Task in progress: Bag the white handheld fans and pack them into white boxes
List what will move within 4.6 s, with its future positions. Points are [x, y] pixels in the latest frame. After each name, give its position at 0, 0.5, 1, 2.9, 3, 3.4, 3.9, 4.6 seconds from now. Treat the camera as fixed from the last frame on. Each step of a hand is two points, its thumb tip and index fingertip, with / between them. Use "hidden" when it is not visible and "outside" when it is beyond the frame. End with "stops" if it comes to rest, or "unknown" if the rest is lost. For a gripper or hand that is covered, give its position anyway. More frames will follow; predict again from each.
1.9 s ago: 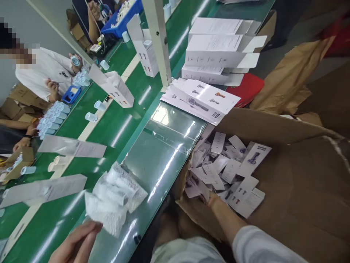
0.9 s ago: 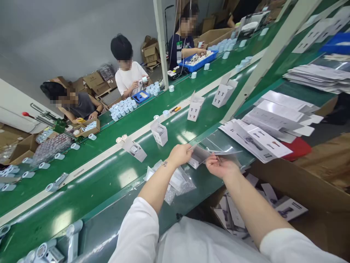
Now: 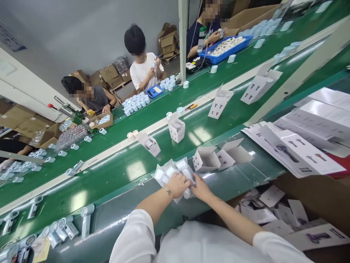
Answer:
white printed fan box: [206, 159] [206, 159] [206, 159] [157, 154] [146, 156] [141, 152] [145, 147] [145, 147]
white printed fan box: [232, 155] [232, 155] [232, 155] [232, 155] [232, 155] [232, 155] [232, 155] [212, 162]
bagged white handheld fan: [185, 172] [187, 174] [181, 173] [154, 152] [143, 155] [139, 149] [143, 146] [143, 146]
bagged white handheld fan: [186, 183] [186, 183] [186, 183] [186, 183] [185, 177] [197, 179] [217, 157] [240, 159]
left hand: [184, 188]/[188, 181] [181, 190]/[187, 182] [178, 182]/[177, 168] [145, 145]/[147, 144] [138, 146]/[139, 146] [142, 144]/[139, 141] [221, 155]/[206, 136] [223, 162]/[222, 149]
right hand: [190, 184]/[188, 176] [198, 190]/[194, 178] [191, 182]/[186, 172] [194, 185]/[199, 175] [190, 185]/[194, 177] [204, 183]/[202, 176] [245, 153]/[247, 140] [219, 158]/[213, 154]

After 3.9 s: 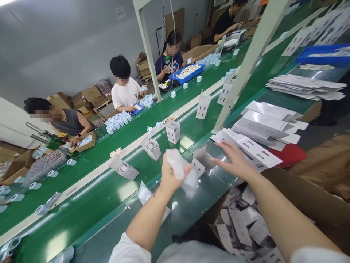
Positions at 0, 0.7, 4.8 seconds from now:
white printed fan box: [202, 161] [190, 173] [116, 177]
bagged white handheld fan: [181, 171] [299, 177] hidden
bagged white handheld fan: [149, 199] [149, 199] [136, 232]
left hand: [189, 167]/[176, 151] [193, 173]/[192, 161] [136, 246]/[136, 236]
right hand: [211, 162]/[210, 150] [194, 169]/[189, 166] unknown

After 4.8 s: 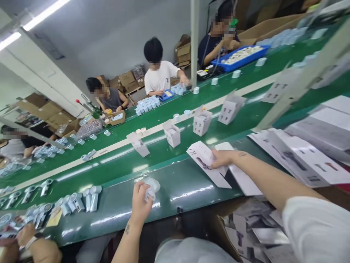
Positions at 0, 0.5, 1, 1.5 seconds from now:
bagged white handheld fan: [149, 188] [128, 189] [148, 172] [146, 172]
white printed fan box: hidden [173, 175] [159, 170] [154, 172]
left hand: [148, 194]/[149, 188] [117, 192]/[113, 190] [141, 174]/[137, 176] [135, 176]/[133, 176]

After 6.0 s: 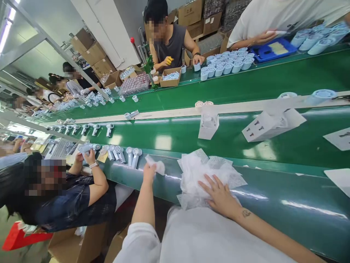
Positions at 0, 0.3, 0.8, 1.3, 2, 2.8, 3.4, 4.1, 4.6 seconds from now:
pile of translucent white bags: [208, 179] [208, 179] [205, 180] [215, 172] stops
translucent white bag: [156, 165] [170, 167] hidden hidden hidden hidden hidden hidden hidden
white handheld fan: [136, 156] [136, 156] [136, 156] [150, 154] [314, 219] [279, 210] [264, 212] [270, 220] [279, 238]
translucent white bag: hidden hidden hidden hidden [246, 182] [234, 158] [245, 165] [242, 170] [254, 187]
left hand: [161, 164]/[158, 164] [170, 165]/[165, 162] [157, 154]/[155, 156] [156, 154]/[158, 161] [245, 194]/[242, 185] [229, 169]/[225, 168] [229, 184]/[236, 184] [228, 186]/[234, 187] [255, 211]/[264, 214]
right hand: [212, 198]/[199, 184] [208, 194]/[203, 183] [204, 167]/[204, 165] [229, 163]/[236, 159] [315, 211]/[303, 204] [289, 220]/[252, 197] [255, 201]/[241, 189] [263, 203]/[264, 201] [270, 211]/[280, 226]

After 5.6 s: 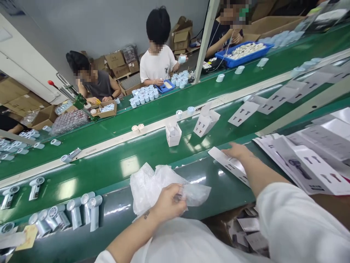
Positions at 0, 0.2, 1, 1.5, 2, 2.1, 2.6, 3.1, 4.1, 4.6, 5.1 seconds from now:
white printed fan box: [231, 165] [228, 160] [209, 177] [187, 165] [144, 143] [144, 143] [148, 141] stops
white handheld fan: [189, 194] [184, 179] [185, 170] [186, 165] [147, 140] [147, 139] hidden hidden hidden hidden hidden
translucent white bag: [195, 194] [190, 178] hidden hidden hidden hidden hidden hidden hidden hidden hidden
white handheld fan: [95, 212] [95, 212] [95, 212] [95, 212] [94, 211] [95, 209] [152, 170] [156, 181] [157, 215] [162, 226] [169, 220]
translucent white bag: hidden hidden hidden hidden hidden hidden [143, 178] [143, 183] [138, 187] [146, 200] [149, 194]
left hand: [185, 200]/[186, 198] [175, 181]/[175, 175] [204, 187]/[207, 190] [179, 193]/[181, 186] [98, 222]/[92, 224] [98, 220]/[94, 223] [137, 173]/[139, 177] [137, 174]/[136, 175] [146, 202]/[138, 183] [142, 200]/[144, 205] [146, 208]/[151, 202]
right hand: [223, 142]/[227, 144] [223, 149]/[226, 151] [204, 182]/[205, 183] [196, 164]/[198, 165] [152, 139]/[153, 139] [152, 140]/[153, 139] [149, 166]/[147, 169] [151, 175]/[152, 176] [147, 213]/[145, 194] [152, 225]/[151, 192] [156, 208]/[159, 200]

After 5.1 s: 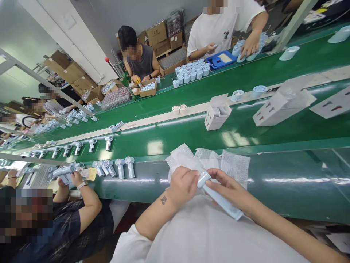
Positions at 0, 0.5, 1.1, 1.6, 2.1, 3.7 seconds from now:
white handheld fan: [218, 195] [233, 183] [240, 188] [247, 190] [240, 190] [254, 171]
translucent white bag: [198, 167] [210, 163] [214, 161] [218, 166] [222, 169] [247, 177]
left hand: [195, 177]/[199, 174] [187, 168]/[184, 164] [203, 170]/[206, 167] [223, 181]/[228, 179] [219, 177]/[221, 172] [153, 172]/[152, 171]
right hand: [206, 180]/[205, 175] [224, 173]/[226, 171] [230, 178]/[230, 179] [228, 173]/[227, 166] [227, 180]/[233, 176] [245, 181]/[255, 175]

